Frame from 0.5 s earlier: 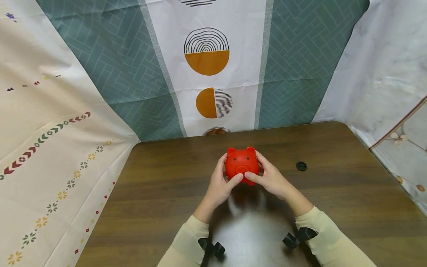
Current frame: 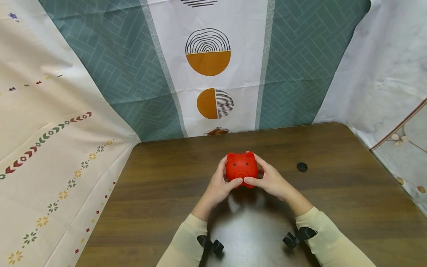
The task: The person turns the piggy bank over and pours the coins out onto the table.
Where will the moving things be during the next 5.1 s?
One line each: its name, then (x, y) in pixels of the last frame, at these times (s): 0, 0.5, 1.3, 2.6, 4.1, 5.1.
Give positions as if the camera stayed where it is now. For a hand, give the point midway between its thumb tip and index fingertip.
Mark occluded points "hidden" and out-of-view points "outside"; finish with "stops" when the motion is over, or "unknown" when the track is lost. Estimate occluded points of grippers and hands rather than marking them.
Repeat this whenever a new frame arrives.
red piggy bank: (242, 169) (240, 169) (240, 167) (239, 168) (239, 157) (239, 155)
left hand: (234, 166) (233, 166) (233, 167) (233, 166) (232, 153) (232, 152)
right hand: (243, 166) (242, 166) (241, 167) (243, 164) (244, 152) (244, 152)

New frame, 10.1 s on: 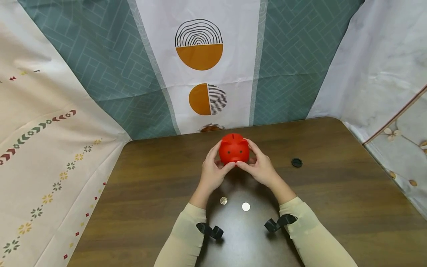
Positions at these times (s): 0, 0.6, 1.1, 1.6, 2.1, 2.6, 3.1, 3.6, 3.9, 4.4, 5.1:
red piggy bank: (234, 149) (233, 148) (234, 143) (234, 149) (233, 148) (234, 144) (233, 146) (233, 141) (233, 146) (234, 138) (234, 137)

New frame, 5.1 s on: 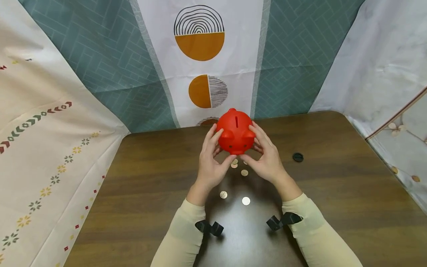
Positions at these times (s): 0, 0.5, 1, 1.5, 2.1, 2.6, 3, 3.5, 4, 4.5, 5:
red piggy bank: (236, 132) (234, 145) (235, 142) (236, 136) (235, 146) (235, 143) (236, 139) (236, 140) (235, 132) (235, 144) (236, 145)

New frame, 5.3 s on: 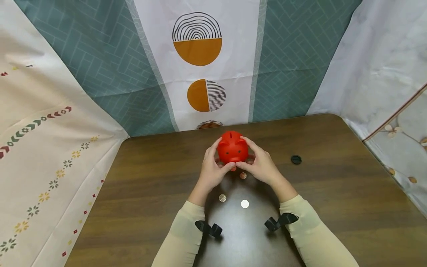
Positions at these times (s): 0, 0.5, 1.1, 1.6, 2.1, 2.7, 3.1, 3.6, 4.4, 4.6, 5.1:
red piggy bank: (233, 148) (233, 149) (232, 139) (233, 146) (232, 147) (230, 140) (232, 145) (232, 134) (232, 135) (232, 148) (232, 146)

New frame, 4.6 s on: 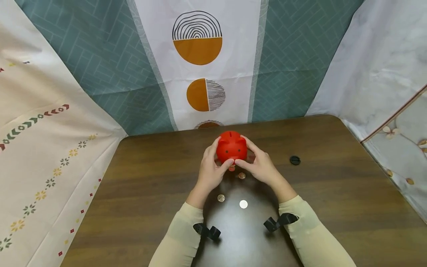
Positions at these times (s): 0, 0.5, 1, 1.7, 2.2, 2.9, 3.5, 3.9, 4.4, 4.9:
red piggy bank: (232, 148) (231, 146) (232, 142) (231, 145) (231, 147) (232, 134) (231, 145) (231, 148) (231, 138) (230, 145)

